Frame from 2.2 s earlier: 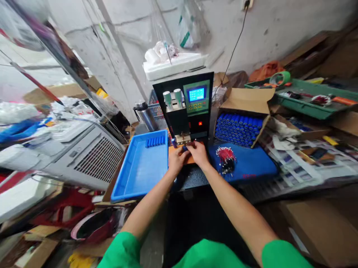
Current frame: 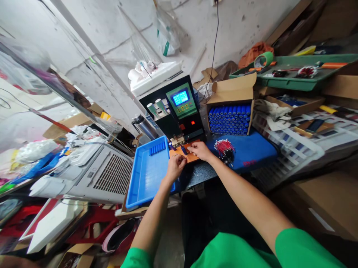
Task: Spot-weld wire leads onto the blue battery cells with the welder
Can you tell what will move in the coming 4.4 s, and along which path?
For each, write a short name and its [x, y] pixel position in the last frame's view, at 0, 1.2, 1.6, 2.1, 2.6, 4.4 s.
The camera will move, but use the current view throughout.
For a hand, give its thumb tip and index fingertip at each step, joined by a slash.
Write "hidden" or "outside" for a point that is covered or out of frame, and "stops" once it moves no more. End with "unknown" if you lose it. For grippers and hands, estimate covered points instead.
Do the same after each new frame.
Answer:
left hand: [185, 159]/[185, 161] [187, 158]/[187, 150] [184, 152]/[184, 151] stops

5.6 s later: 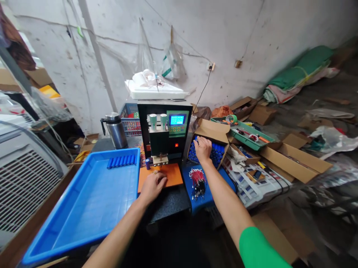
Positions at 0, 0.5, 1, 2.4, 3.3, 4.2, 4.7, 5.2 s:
blue battery cell: [148, 164] [148, 164] [148, 164] [148, 164] [148, 164] [154, 170] [161, 175] [161, 176]
red wire lead: hidden hidden hidden [212, 158] [180, 176] [176, 176] [173, 170] [168, 170]
left hand: [165, 178]/[166, 179] [166, 178]/[166, 180] [167, 176]/[168, 179] [168, 176]/[168, 178] [174, 184]/[173, 188] [163, 172]/[162, 170] [168, 176]/[166, 175] [168, 176]/[167, 173]
right hand: [195, 141]/[195, 138] [194, 140]/[193, 138] [203, 166]/[200, 168] [210, 157]/[211, 159] [180, 175]/[179, 173] [177, 175]/[177, 178] [174, 169]/[174, 172] [167, 168]/[167, 171]

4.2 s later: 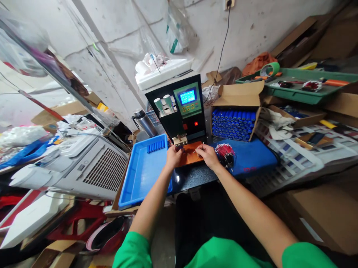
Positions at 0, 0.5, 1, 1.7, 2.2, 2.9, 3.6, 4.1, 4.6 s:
blue battery cell: [177, 147] [183, 151] [183, 151] [183, 151] [183, 151] [188, 159] [187, 151] stops
red wire lead: [195, 150] [192, 145] [187, 145] [187, 145] [187, 145] [194, 158] [192, 148] hidden hidden
left hand: [184, 148]/[184, 147] [189, 151]/[188, 150] [189, 151]/[188, 148] [189, 151]/[188, 147] [188, 151]/[189, 147] [192, 159]/[191, 158] [185, 160]/[185, 158] [186, 159]/[187, 160] [188, 158]/[188, 159]
right hand: [195, 149]/[197, 151] [192, 144]/[193, 147] [186, 144]/[187, 147] [186, 145]/[187, 148] [186, 144]/[187, 147] [192, 158]/[196, 161] [191, 148]/[195, 154] [189, 152]/[192, 154] [190, 154]/[191, 156]

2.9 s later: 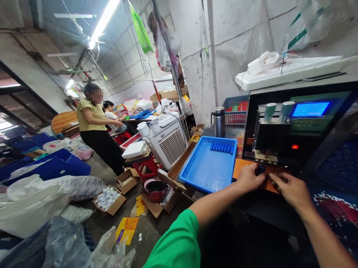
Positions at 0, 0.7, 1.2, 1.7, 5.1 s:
blue battery cell: [259, 170] [265, 162] [265, 162] [265, 162] [259, 160]
red wire lead: [270, 175] [273, 163] hidden hidden hidden
black wire lead: hidden [258, 171] [261, 169] [268, 170] [268, 159]
left hand: [264, 174]/[263, 172] [255, 170]/[256, 168] [256, 169]/[257, 171] [260, 171]/[259, 171] [264, 164]/[264, 162]
right hand: [267, 173]/[269, 179] [273, 162]/[273, 171] [268, 165]/[268, 169] [267, 168]/[267, 170] [271, 156]/[267, 160]

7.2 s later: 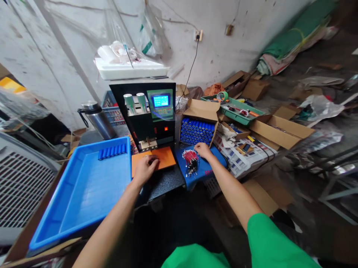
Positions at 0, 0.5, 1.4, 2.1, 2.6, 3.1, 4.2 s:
blue battery cell: [101, 155] [101, 155] [101, 155] [101, 155] [93, 160] [104, 166] [150, 161]
red wire lead: hidden hidden [175, 152] [159, 164] [156, 163] [158, 162] [155, 155]
black wire lead: hidden hidden [170, 165] [145, 169] [154, 168] [154, 168] hidden
left hand: [158, 159]/[158, 158] [158, 159]/[158, 158] [171, 164]/[172, 166] [143, 166]/[144, 170] [100, 162]/[99, 161] [113, 168]/[111, 166] [157, 161]/[157, 157]
right hand: [195, 147]/[194, 150] [195, 146]/[195, 148] [175, 148]/[176, 151] [159, 162]/[161, 163] [159, 162]/[160, 164] [160, 161]/[161, 163] [156, 153]/[156, 156]

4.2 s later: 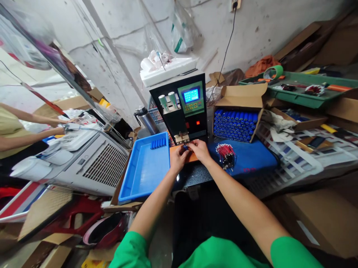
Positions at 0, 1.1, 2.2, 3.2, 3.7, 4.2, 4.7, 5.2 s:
black wire lead: hidden hidden [184, 156] [193, 149] [195, 146] [194, 144] [188, 144] [187, 144]
left hand: [189, 150]/[189, 146] [189, 150]/[189, 147] [184, 156]/[184, 155] [189, 158]/[191, 150] [189, 150]/[188, 150] stops
right hand: [188, 143]/[188, 146] [186, 143]/[187, 146] [192, 145]/[195, 151] [193, 146]/[195, 149] [194, 142]/[195, 146] [194, 143]/[195, 147] [188, 142]/[189, 146] [187, 143]/[188, 146]

